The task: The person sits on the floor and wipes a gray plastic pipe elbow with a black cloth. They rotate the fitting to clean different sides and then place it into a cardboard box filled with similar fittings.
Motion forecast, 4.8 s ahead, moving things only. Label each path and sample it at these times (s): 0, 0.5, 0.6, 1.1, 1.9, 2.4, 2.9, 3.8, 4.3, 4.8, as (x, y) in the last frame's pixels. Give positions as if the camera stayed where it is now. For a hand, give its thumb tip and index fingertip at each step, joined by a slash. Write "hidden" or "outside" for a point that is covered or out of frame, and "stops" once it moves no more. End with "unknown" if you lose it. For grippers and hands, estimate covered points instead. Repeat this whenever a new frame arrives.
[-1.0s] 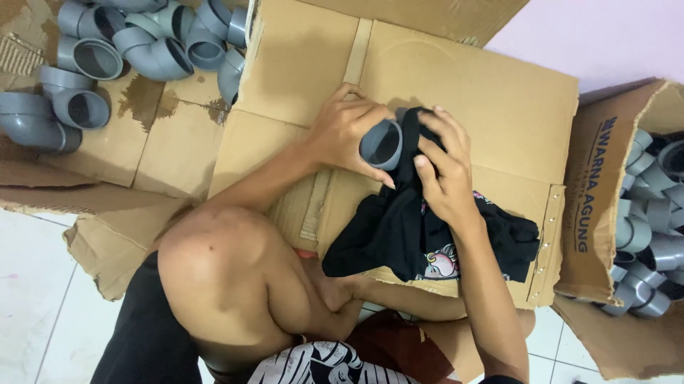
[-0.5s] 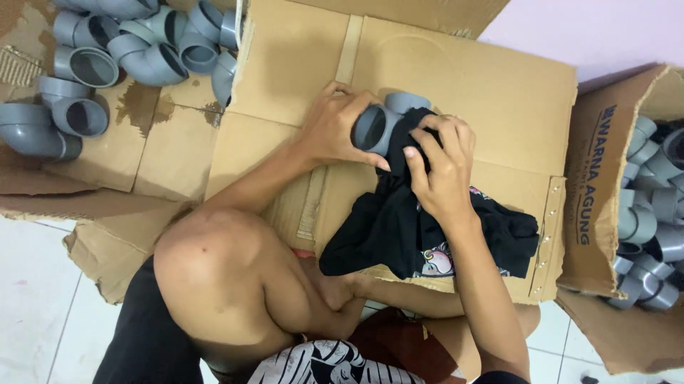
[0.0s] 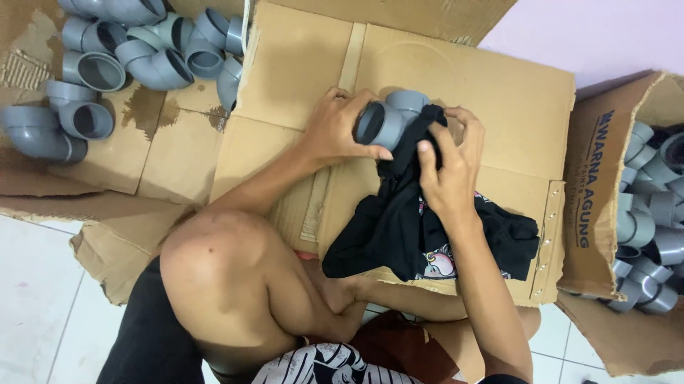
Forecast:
gray plastic pipe elbow: (391, 117) (388, 102) (387, 103) (385, 133) (390, 130) (387, 118) (391, 115) (387, 111) (390, 132) (391, 148)
left hand: (392, 162)/(380, 106) (384, 120)/(363, 103) (385, 119)/(365, 105) (394, 184)/(389, 120) (396, 179)/(388, 117) (392, 170)/(375, 108) (391, 160)/(373, 105) (390, 132)/(370, 107) (392, 176)/(389, 118) (394, 184)/(398, 136)
right hand: (424, 140)/(426, 130) (381, 174)/(388, 144) (383, 168)/(391, 140) (411, 150)/(408, 135) (437, 139)/(428, 144) (399, 168)/(399, 131) (400, 160)/(407, 125) (404, 162)/(414, 133) (413, 152)/(416, 136) (415, 144)/(431, 146)

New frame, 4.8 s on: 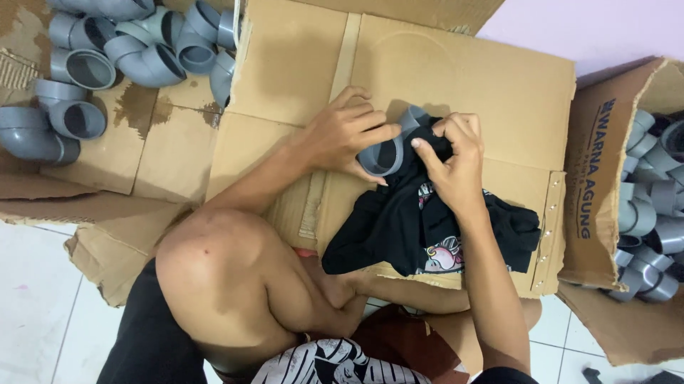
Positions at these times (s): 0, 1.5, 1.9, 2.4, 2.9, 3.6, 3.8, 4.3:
gray plastic pipe elbow: (389, 144) (383, 120) (386, 111) (392, 98) (388, 87) (409, 134) (410, 139) (428, 131)
black cloth with cartoon print: (422, 222) (420, 220) (422, 220) (418, 224) (418, 228) (433, 244) stops
left hand: (392, 180)/(396, 132) (392, 167)/(382, 105) (390, 154)/(371, 99) (390, 144)/(369, 95) (379, 113)/(361, 86) (391, 171)/(400, 110) (387, 171)/(403, 119) (410, 163)/(407, 112)
right hand: (414, 139)/(430, 141) (403, 150)/(407, 127) (415, 142)/(417, 125) (372, 181)/(379, 139) (384, 165)/(398, 117) (456, 122)/(446, 115) (459, 124)/(454, 112) (493, 135)/(500, 109)

